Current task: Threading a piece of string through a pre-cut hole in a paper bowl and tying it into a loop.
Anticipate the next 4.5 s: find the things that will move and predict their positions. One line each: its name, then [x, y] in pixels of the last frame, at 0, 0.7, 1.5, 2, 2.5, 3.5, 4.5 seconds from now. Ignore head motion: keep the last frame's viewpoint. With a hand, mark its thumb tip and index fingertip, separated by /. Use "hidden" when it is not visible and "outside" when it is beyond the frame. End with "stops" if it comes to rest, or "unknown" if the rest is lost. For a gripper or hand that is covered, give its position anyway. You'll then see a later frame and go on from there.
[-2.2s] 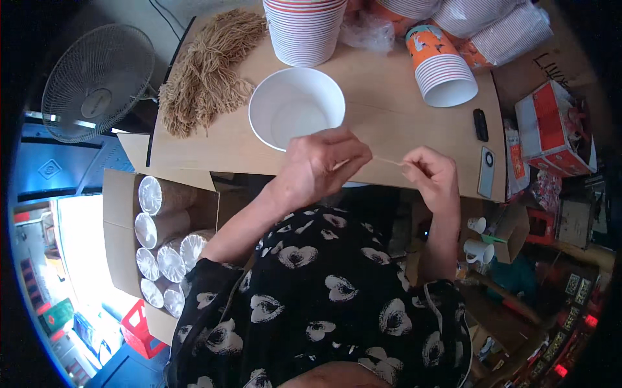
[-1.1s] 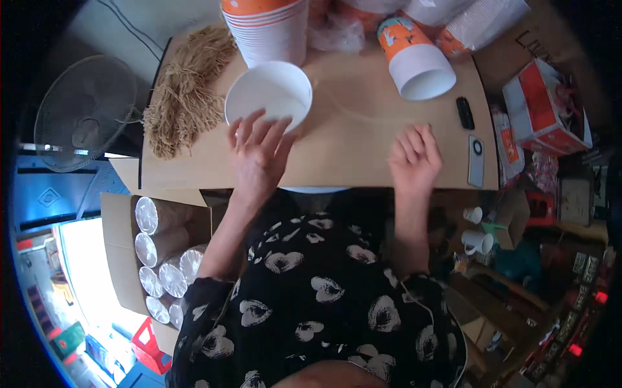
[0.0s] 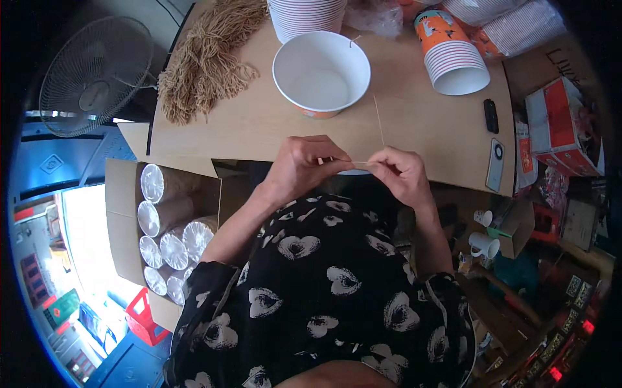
orange paper bowl with white interior: [321, 74] [322, 78] [328, 85] stops
piece of tan string: [377, 131] [376, 88] [334, 100] [339, 107] [341, 107] [348, 128] [336, 107]
left hand: [343, 164]/[344, 160] [288, 90]/[288, 81] [310, 98]/[312, 88] [318, 106]/[322, 97] [322, 108]/[323, 99] [339, 129]/[341, 120] [331, 120]/[333, 118]
right hand: [373, 164]/[373, 164] [376, 122]/[368, 114] [335, 107]/[340, 109] [342, 114]/[348, 115] [347, 112]/[350, 115] [348, 133]/[352, 130] [356, 105]/[348, 93]

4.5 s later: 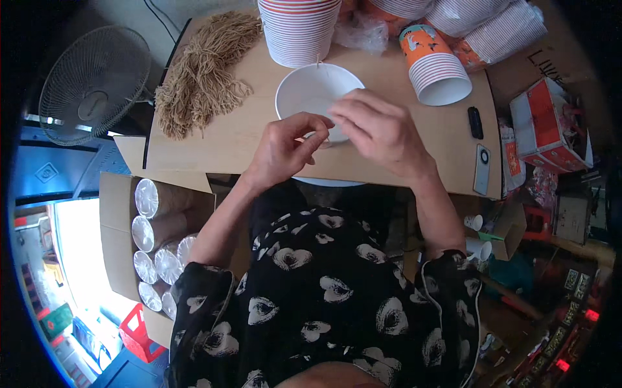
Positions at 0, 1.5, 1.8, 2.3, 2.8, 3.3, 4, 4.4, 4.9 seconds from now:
orange paper bowl with white interior: [319, 100] [312, 105] [309, 106] [317, 115] [321, 120] stops
piece of tan string: [328, 121] [333, 107] [331, 113] [329, 112] [325, 109] [321, 110] [318, 116] [320, 119] [325, 121]
left hand: [323, 134]/[325, 131] [325, 120]/[335, 124] [317, 119]/[324, 120] [309, 119]/[313, 121] [312, 121]/[314, 114] [315, 119]/[314, 110] [303, 117]/[307, 111] [310, 123]/[313, 117] [319, 129]/[321, 122]
right hand: [346, 118]/[339, 108] [346, 122]/[346, 120] [342, 113]/[341, 115] [340, 107]/[338, 109] [330, 101]/[327, 104] [324, 106]/[323, 111] [333, 120]/[332, 109] [324, 129]/[328, 124] [329, 123]/[329, 124]

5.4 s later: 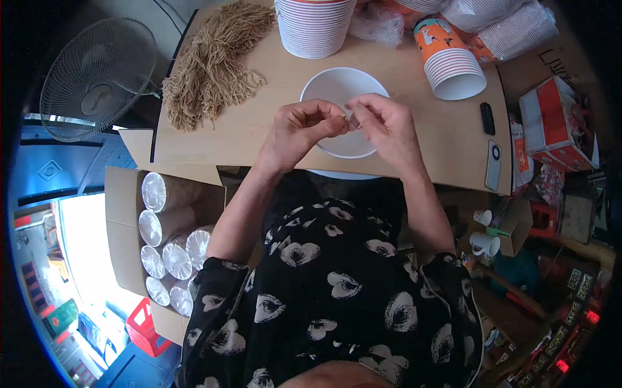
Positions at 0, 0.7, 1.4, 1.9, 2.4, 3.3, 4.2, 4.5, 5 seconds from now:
orange paper bowl with white interior: [345, 111] [353, 121] [356, 126] [358, 130] [359, 128] [367, 125] [367, 124] [360, 118] [365, 121]
piece of tan string: [349, 117] [350, 125] [353, 125] [356, 121] [364, 111] [366, 116] [372, 116] [372, 121] [383, 122]
left hand: [341, 120]/[343, 119] [342, 125]/[341, 118] [338, 130]/[340, 97] [342, 128]/[341, 99] [352, 120]/[353, 116] [356, 120]/[360, 120] [360, 121]/[357, 117] [355, 126]/[353, 119] [370, 136]/[370, 124]
right hand: [355, 107]/[349, 104] [354, 118]/[352, 120] [360, 117]/[360, 121] [367, 114]/[367, 118] [374, 113]/[372, 110] [381, 117]/[380, 119] [376, 119]/[375, 117] [384, 122]/[385, 120] [391, 124]/[391, 123]

